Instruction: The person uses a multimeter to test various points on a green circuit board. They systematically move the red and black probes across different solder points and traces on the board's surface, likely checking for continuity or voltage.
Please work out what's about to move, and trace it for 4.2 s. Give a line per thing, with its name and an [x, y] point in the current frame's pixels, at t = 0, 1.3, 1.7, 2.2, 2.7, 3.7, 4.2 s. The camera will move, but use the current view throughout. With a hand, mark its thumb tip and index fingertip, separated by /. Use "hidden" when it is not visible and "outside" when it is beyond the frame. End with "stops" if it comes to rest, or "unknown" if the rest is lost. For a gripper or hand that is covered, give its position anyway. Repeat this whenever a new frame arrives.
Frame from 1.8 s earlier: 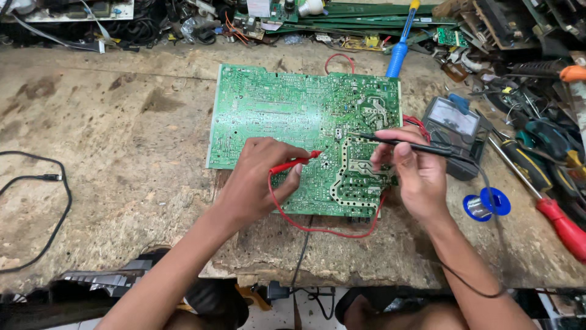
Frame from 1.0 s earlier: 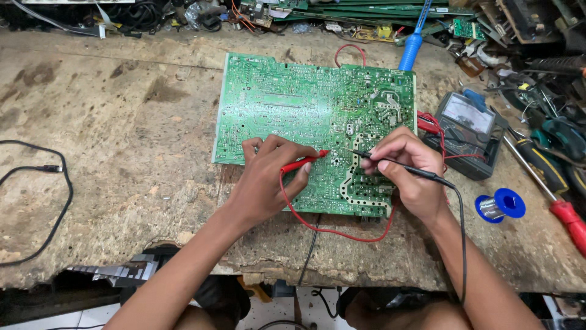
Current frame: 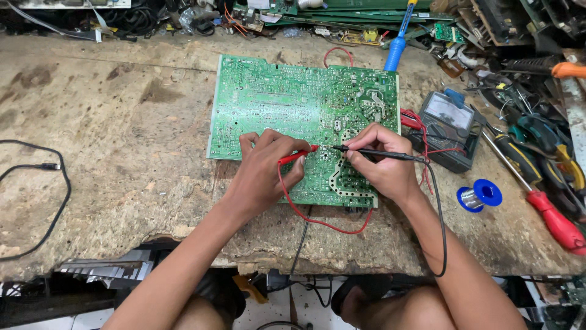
red multimeter probe: [298, 155] [296, 153] [294, 155] [293, 156] [294, 150] [283, 140] [320, 154]
black multimeter probe: [374, 152] [374, 154] [375, 154] [372, 158] [393, 152] [395, 146] [391, 141]
left hand: [304, 159]/[309, 149] [302, 158]/[309, 149] [300, 160]/[308, 151] [301, 162]/[308, 154] [302, 155]/[307, 147] [292, 136]/[294, 128] [333, 154]/[336, 144]
right hand: [347, 151]/[351, 148] [347, 151]/[350, 149] [349, 152]/[351, 150] [345, 157]/[350, 155] [363, 146]/[365, 142] [367, 132]/[363, 130] [364, 137]/[365, 131]

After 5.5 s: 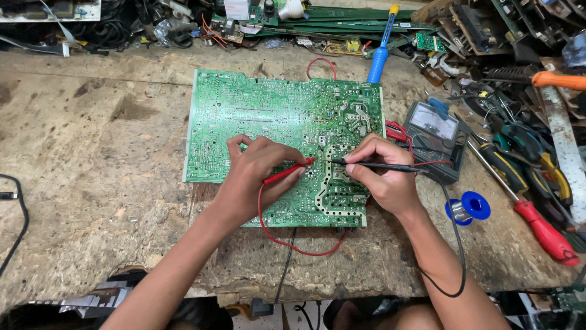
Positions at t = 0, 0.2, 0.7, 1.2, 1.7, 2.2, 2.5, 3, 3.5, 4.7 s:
left hand: [302, 172]/[305, 164] [301, 172]/[305, 163] [302, 175]/[307, 166] [303, 182]/[309, 174] [302, 180]/[306, 173] [303, 185]/[307, 178] [304, 184]/[307, 177] [302, 175]/[304, 168] [303, 176]/[306, 168] [305, 178]/[310, 169]

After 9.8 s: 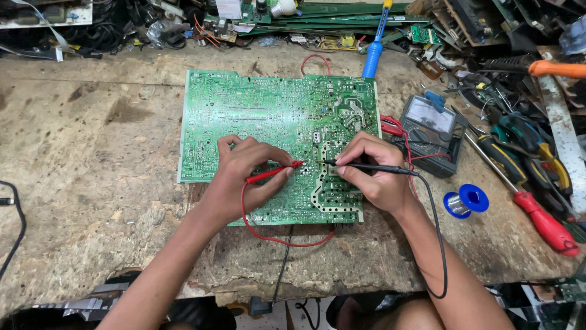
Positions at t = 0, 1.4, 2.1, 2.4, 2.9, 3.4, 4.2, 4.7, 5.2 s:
red multimeter probe: [273, 172] [213, 143] [238, 158] [247, 168] [246, 178] stops
black multimeter probe: [366, 167] [371, 169] [343, 171] [341, 173] stops
left hand: [292, 171]/[293, 166] [230, 135]/[224, 130] [257, 159]/[254, 147] [263, 170]/[263, 160] [264, 178]/[262, 171] stops
right hand: [337, 166]/[338, 165] [335, 163]/[335, 159] [314, 169]/[314, 164] [314, 174]/[313, 167] [312, 177]/[311, 172] [310, 177]/[308, 172] [311, 174]/[311, 170] stops

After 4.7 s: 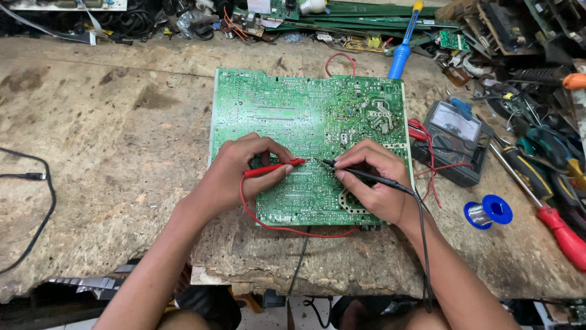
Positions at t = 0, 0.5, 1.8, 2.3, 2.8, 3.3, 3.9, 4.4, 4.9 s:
red multimeter probe: [273, 168] [274, 167] [267, 156] [263, 152] [266, 153] [267, 148] [271, 153] stops
black multimeter probe: [364, 175] [365, 175] [364, 174] [358, 170] [367, 158] [362, 140] [359, 154] stops
left hand: [290, 168]/[289, 163] [290, 168]/[291, 162] [285, 156]/[286, 148] [288, 160]/[290, 134] [287, 156]/[294, 152] [289, 153]/[293, 147] [292, 156]/[297, 150] [289, 152]/[294, 146] [289, 157]/[295, 152]
right hand: [338, 170]/[338, 165] [339, 170]/[339, 167] [340, 167]/[340, 162] [344, 166]/[333, 151] [350, 159]/[339, 147] [335, 146]/[332, 137] [334, 152]/[333, 148] stops

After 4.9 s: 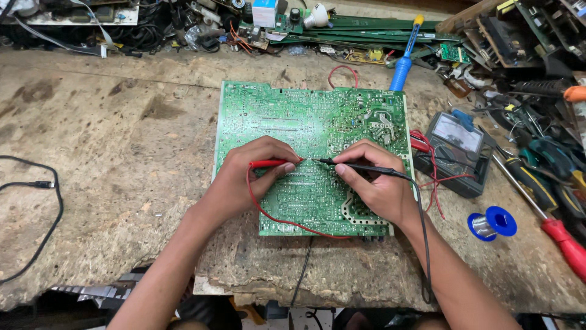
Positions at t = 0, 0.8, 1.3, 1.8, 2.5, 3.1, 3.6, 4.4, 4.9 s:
right hand: [338, 164]/[336, 160] [337, 168]/[335, 166] [339, 168]/[337, 167] [339, 168]/[338, 167] [339, 171]/[338, 170] stops

